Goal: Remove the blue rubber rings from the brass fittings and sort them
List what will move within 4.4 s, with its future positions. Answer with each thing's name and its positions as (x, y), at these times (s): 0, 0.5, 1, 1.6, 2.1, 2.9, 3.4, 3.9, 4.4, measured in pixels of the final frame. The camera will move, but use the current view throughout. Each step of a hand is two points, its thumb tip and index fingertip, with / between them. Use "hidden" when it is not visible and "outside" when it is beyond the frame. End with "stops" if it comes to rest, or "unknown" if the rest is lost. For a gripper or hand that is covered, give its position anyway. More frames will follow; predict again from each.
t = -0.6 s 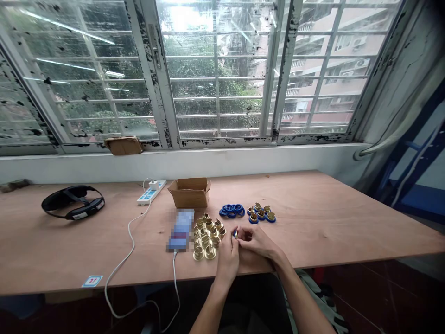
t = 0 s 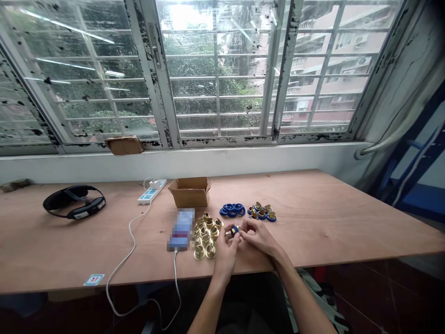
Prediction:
blue rubber ring: (234, 230) (238, 242) (236, 235) (236, 244) (236, 242) (226, 197) (232, 204) hidden hidden
brass fitting: (236, 228) (250, 222) (248, 226) (221, 208) (215, 215) hidden hidden hidden hidden
blue rubber ring: (253, 219) (253, 219) (253, 219) (253, 219) (253, 219) (253, 219) (254, 218) (253, 220) (237, 225)
brass fitting: (254, 216) (254, 216) (254, 216) (254, 216) (254, 216) (254, 216) (254, 216) (253, 217) (236, 226)
left hand: (239, 233)/(235, 225) (235, 231)/(240, 231) (244, 235)/(241, 228) (242, 244)/(242, 238) (244, 243)/(237, 232) (228, 198)/(230, 194) (236, 204)/(238, 199) (251, 235)/(251, 230) (240, 227)/(240, 224)
right hand: (240, 232)/(246, 236) (244, 220)/(249, 224) (240, 230)/(242, 225) (220, 214)/(217, 206) (215, 206)/(209, 205) (259, 218)/(255, 209) (253, 221)/(252, 220) (253, 223)/(250, 211) (238, 223)/(240, 221)

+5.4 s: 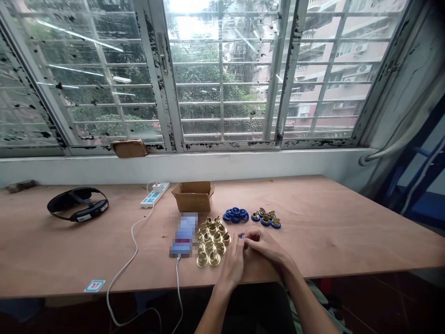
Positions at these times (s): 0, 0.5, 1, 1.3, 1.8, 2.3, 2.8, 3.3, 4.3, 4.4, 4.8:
left hand: (243, 237)/(249, 239) (246, 245)/(248, 243) (245, 249)/(249, 240) (245, 248)/(249, 241) (245, 247)/(248, 235) (241, 239)/(243, 232) (237, 242)/(242, 233) (246, 244)/(242, 233) (241, 239)/(240, 237) (241, 239)/(240, 242) (240, 239)/(240, 238)
right hand: (242, 240)/(244, 247) (242, 240)/(245, 248) (240, 242)/(244, 249) (240, 243)/(244, 249) (242, 245)/(246, 247) (242, 245)/(246, 246) (240, 247)/(244, 248) (240, 236)/(242, 241) (245, 229)/(248, 233) (245, 228)/(248, 233) (242, 239)/(239, 229)

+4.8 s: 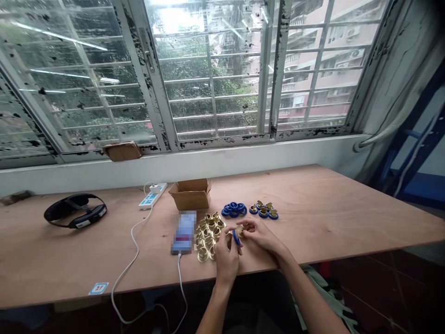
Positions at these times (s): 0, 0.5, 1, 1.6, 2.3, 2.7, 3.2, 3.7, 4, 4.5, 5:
blue rubber ring: (236, 238) (216, 242) (220, 238) (236, 200) (234, 202) hidden hidden hidden hidden hidden hidden
brass fitting: (241, 233) (235, 236) (231, 243) stops
blue rubber ring: (273, 216) (273, 216) (273, 216) (273, 216) (271, 219) (270, 221) (239, 223) (240, 225) (244, 229) (249, 233) (249, 232)
brass fitting: (273, 212) (273, 212) (273, 212) (273, 212) (272, 217) (272, 219) (239, 225) (237, 227) (243, 228) (247, 232) (250, 232)
left hand: (238, 233)/(238, 232) (213, 241)/(216, 250) (217, 241)/(219, 243) (235, 196)/(236, 198) (239, 199)/(239, 201) (260, 245)/(262, 248) (241, 226)/(244, 225) (241, 228)/(241, 219) (246, 230)/(247, 222) (255, 240)/(255, 232) (252, 241)/(256, 232)
right hand: (241, 233)/(237, 223) (236, 239)/(239, 234) (236, 244)/(237, 240) (237, 239)/(239, 239) (262, 212)/(263, 205) (270, 222)/(267, 216) (241, 223)/(244, 227) (242, 229)/(245, 239) (245, 233)/(251, 242) (252, 237)/(259, 242) (251, 238)/(257, 242)

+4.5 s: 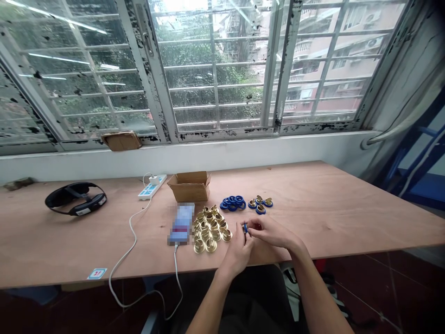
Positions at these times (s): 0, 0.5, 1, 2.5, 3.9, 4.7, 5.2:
blue rubber ring: (245, 227) (245, 227) (246, 227) (242, 226) (240, 243) (231, 192) (229, 202)
brass fitting: (243, 226) (247, 227) (248, 227) (245, 222) (208, 208) hidden hidden
left hand: (251, 234)/(252, 227) (248, 236)/(253, 226) (250, 232)/(253, 225) (248, 230)/(242, 222) (247, 248)/(242, 235) (233, 196)/(232, 189) (234, 198)/(234, 195)
right hand: (248, 231)/(255, 237) (247, 233)/(253, 237) (251, 233)/(254, 236) (247, 225)/(255, 228) (207, 206)/(205, 206) (266, 209)/(262, 204) (257, 216)/(258, 213)

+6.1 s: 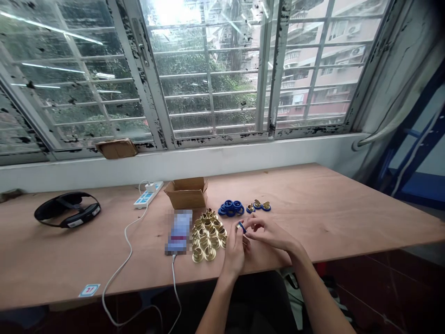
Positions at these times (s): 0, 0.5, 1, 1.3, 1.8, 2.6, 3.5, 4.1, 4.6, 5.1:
left hand: (241, 226)/(245, 221) (249, 232)/(252, 235) (248, 231)/(252, 233) (248, 233)/(253, 232) (251, 237)/(253, 233) (249, 236)/(251, 234) (244, 236)/(249, 235) (242, 237)/(247, 233) (242, 238)/(248, 230) (239, 234)/(244, 225)
right hand: (245, 232)/(243, 234) (249, 234)/(250, 241) (247, 238)/(250, 243) (250, 240)/(250, 244) (252, 241)/(253, 245) (252, 240)/(254, 244) (247, 240)/(249, 243) stops

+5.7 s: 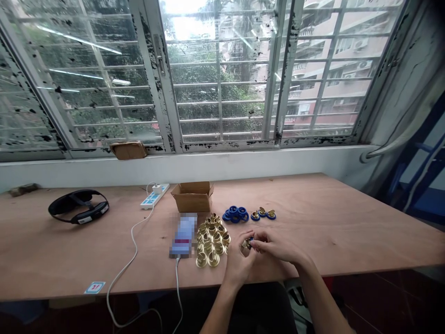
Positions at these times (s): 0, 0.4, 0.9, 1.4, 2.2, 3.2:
blue rubber ring: (250, 240) (248, 241) (250, 239) (249, 239) (250, 241) (252, 255)
brass fitting: (248, 243) (248, 242) (251, 238) (250, 239) (252, 233) (247, 237)
left hand: (254, 248)/(257, 233) (250, 245)/(256, 231) (247, 236)/(253, 232) (248, 239)/(256, 239) (249, 238)/(252, 238) (253, 259)/(254, 246)
right hand: (250, 243)/(255, 252) (246, 241)/(255, 250) (250, 242)/(260, 248) (251, 247)/(260, 249) (253, 241)/(263, 241) (245, 244)/(247, 240)

